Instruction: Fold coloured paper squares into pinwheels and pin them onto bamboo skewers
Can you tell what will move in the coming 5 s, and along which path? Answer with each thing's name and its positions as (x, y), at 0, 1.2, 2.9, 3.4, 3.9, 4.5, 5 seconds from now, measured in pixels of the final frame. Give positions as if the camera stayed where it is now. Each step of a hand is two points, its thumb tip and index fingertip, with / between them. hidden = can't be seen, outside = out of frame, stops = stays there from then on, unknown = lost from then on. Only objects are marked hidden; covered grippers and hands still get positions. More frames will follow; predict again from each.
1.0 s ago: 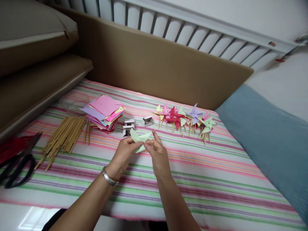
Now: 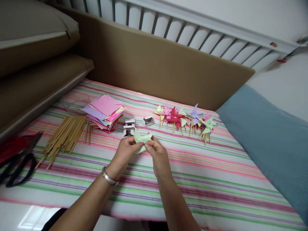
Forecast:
light green paper pinwheel: (142, 141) (144, 143) (140, 146) (125, 164) (79, 125) (121, 133) (148, 153)
bamboo skewer: (90, 135) (90, 135) (90, 135) (111, 145) (129, 155) (142, 154) (154, 143)
left hand: (145, 143)/(146, 139) (148, 145)/(148, 142) (139, 149)/(139, 145) (118, 168)/(125, 158) (85, 126)/(83, 123) (121, 135)/(121, 131) (149, 151)/(150, 152)

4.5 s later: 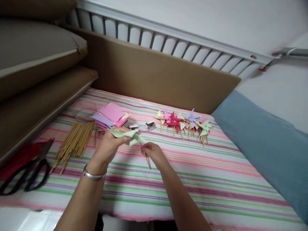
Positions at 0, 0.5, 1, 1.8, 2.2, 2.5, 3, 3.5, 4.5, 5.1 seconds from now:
light green paper pinwheel: (131, 136) (155, 153) (160, 152) (140, 138) (136, 137) (145, 146) (153, 151) (152, 148) stops
bamboo skewer: (146, 157) (158, 146) (154, 146) (162, 145) (154, 152) (154, 145) (150, 145) stops
left hand: (132, 137)/(131, 135) (155, 152)/(156, 152) (156, 149)/(160, 148) (138, 139)/(138, 138) (136, 139)/(135, 135) (145, 146)/(144, 145) (151, 149)/(154, 147) (149, 145)/(152, 145) stops
right hand: (142, 148)/(142, 149) (161, 141)/(159, 141) (162, 143)/(158, 143) (167, 137)/(169, 136) (163, 155)/(154, 151) (158, 145)/(156, 146) (155, 144)/(154, 143) (154, 147)/(152, 144) stops

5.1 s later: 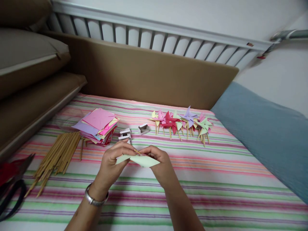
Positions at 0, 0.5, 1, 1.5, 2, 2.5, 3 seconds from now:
light green paper pinwheel: (138, 160) (138, 158) (138, 157) (137, 156) (131, 149) (136, 172) outside
bamboo skewer: (140, 153) (139, 153) (139, 152) (139, 151) (151, 154) (166, 201) hidden
left hand: (134, 156)/(138, 155) (136, 156)/(136, 156) (136, 155)/(136, 156) (135, 155)/(135, 156) (126, 150)/(124, 148) (137, 174)/(131, 161) outside/(149, 228)
right hand: (139, 158)/(139, 154) (141, 157)/(137, 153) (142, 156)/(135, 151) (142, 156)/(135, 151) (146, 154)/(141, 151) (162, 191)/(155, 185) outside

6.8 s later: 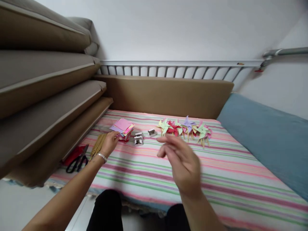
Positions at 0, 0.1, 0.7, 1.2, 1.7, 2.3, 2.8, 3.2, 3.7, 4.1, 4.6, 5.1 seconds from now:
pink paper square: (123, 124) (123, 124) (125, 122) (126, 122) (123, 114) (146, 139) (148, 138) (146, 140) (146, 145) (140, 139) (139, 137) (145, 140)
left hand: (119, 137)/(120, 134) (120, 133)/(121, 130) (130, 127)/(126, 124) (129, 124)/(126, 126) (121, 118)/(120, 117) (140, 136)/(140, 136) (142, 139)/(144, 136) (136, 136)/(143, 136) (144, 142)/(147, 141) (140, 139)/(141, 137) (138, 138)/(139, 136) (144, 140)/(145, 140)
right hand: (163, 144)/(159, 135) (159, 143)/(155, 137) (143, 153)/(140, 151) (144, 152)/(140, 151) (150, 146)/(147, 144) (151, 138)/(152, 134) (152, 138)/(156, 134) (151, 139)/(153, 134) (151, 141)/(150, 135) (144, 145)/(139, 143) (143, 147)/(139, 147) (146, 143)/(146, 144)

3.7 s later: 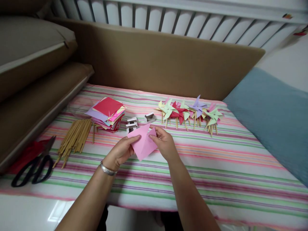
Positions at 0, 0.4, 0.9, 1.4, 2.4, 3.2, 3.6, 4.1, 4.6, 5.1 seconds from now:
pink paper square: (143, 142) (133, 131) (132, 129) (142, 133) (146, 141) (128, 131) (134, 134) (139, 137) (140, 138) (145, 150)
left hand: (141, 136)/(144, 133) (133, 130)/(135, 128) (131, 129)/(133, 126) (140, 134)/(142, 132) (147, 142)/(146, 138) (130, 131)/(129, 130) (136, 135)/(136, 133) (142, 139)/(141, 138) (141, 140)/(140, 139) (145, 152)/(145, 153)
right hand: (150, 135)/(150, 124) (140, 140)/(133, 138) (138, 143)/(132, 143) (143, 137)/(144, 138) (146, 140)/(149, 124) (146, 141)/(141, 136) (143, 142)/(141, 142) (144, 140)/(143, 141) (145, 139)/(144, 136) (148, 151)/(145, 128)

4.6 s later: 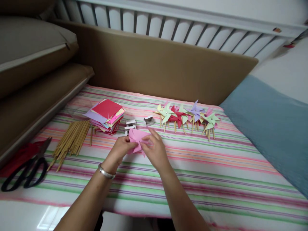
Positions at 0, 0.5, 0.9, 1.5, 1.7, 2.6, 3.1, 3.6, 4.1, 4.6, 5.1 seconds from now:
pink paper square: (139, 141) (143, 154) (148, 144) (140, 139) (132, 136) (140, 141) (140, 142) (141, 145) (146, 154) (148, 143) (144, 142)
left hand: (140, 144)/(139, 142) (143, 156)/(144, 157) (142, 141)/(143, 136) (141, 139)/(139, 139) (134, 136)/(132, 135) (142, 141)/(140, 141) (144, 141)/(142, 141) (142, 145)/(142, 142) (144, 155)/(147, 151) (148, 141)/(148, 138) (145, 140)/(144, 139)
right hand: (143, 142)/(143, 139) (146, 154)/(144, 132) (149, 145)/(151, 127) (149, 138)/(152, 126) (149, 144)/(143, 137) (143, 143)/(142, 143) (145, 142)/(144, 142) (150, 140)/(155, 125) (150, 154)/(142, 135) (151, 140)/(153, 128) (145, 139)/(150, 129)

